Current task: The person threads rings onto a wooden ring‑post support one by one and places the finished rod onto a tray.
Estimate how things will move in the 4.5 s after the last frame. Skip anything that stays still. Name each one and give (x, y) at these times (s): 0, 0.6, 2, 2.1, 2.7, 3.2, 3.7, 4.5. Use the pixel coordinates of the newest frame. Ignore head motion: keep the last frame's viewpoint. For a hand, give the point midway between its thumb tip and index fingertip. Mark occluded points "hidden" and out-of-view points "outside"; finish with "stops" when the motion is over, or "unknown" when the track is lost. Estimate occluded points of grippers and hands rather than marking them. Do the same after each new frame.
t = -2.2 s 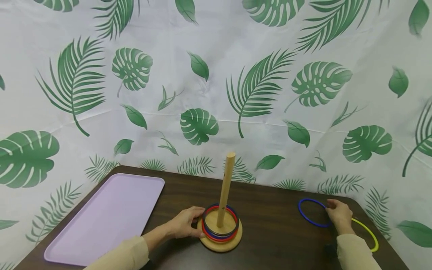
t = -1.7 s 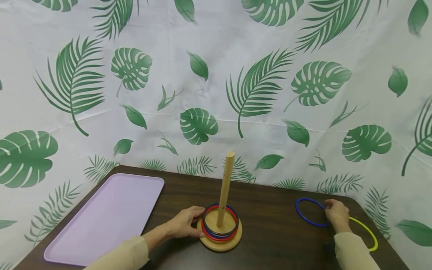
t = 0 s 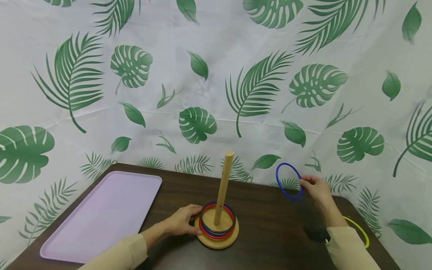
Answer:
blue plastic ring: (289, 181) (268, 162) (226, 201) (225, 204) (220, 215) stops
right hand: (302, 179) (277, 156) (238, 189) (237, 193) (232, 200) (230, 203) (229, 203) (245, 200)

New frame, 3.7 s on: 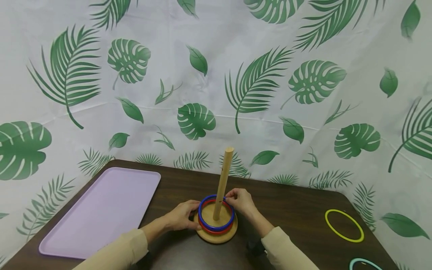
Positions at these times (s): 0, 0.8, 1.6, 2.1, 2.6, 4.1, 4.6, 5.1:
mint green plastic ring: (367, 268) (367, 268) (367, 268) (367, 268) (367, 268) (350, 264) (328, 244) (304, 204)
right hand: (228, 199) (244, 196) (308, 207) (350, 231) (367, 254) (363, 259) (343, 236) (315, 198)

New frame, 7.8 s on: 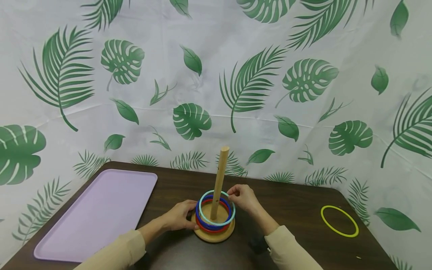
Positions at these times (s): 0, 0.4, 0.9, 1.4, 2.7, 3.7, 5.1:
right hand: (231, 197) (228, 198) (227, 200) (228, 199) (308, 197) (354, 215) unknown

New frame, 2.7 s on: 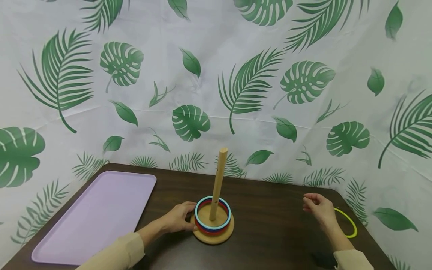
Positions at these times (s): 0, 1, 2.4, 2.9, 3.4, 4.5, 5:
yellow plastic ring: (339, 222) (339, 222) hidden (338, 223) (325, 212) (266, 159) (242, 157)
right hand: (307, 197) (353, 215) unknown

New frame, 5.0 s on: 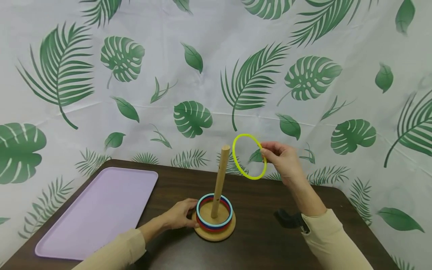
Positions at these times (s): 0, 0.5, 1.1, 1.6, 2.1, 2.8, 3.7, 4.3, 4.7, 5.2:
yellow plastic ring: (250, 157) (228, 166) (218, 197) (215, 206) stops
right hand: (262, 148) (242, 156) (231, 186) (227, 192) (226, 194) (226, 196) (227, 197) (229, 192) (228, 190) (224, 190)

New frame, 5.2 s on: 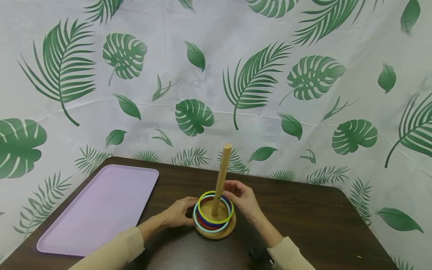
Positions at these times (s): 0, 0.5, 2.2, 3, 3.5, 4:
blue plastic ring: (215, 210) (215, 210) (217, 204) (230, 199) (232, 200) (234, 203)
mint green plastic ring: (213, 214) (213, 214) (214, 217) (225, 211) (228, 213) (230, 215)
yellow plastic ring: (216, 207) (216, 207) (216, 208) (228, 203) (231, 204) (232, 207)
wooden ring post with stacked rings: (218, 197) (218, 197) (221, 195) (234, 187) (236, 189) (238, 193)
lavender plastic tray: (105, 207) (105, 207) (113, 209) (180, 215) (220, 221) (227, 224)
left hand: (204, 212) (179, 194) (84, 200) (154, 205) (192, 209) (199, 210)
right hand: (225, 188) (221, 189) (224, 186) (238, 180) (241, 182) (241, 184)

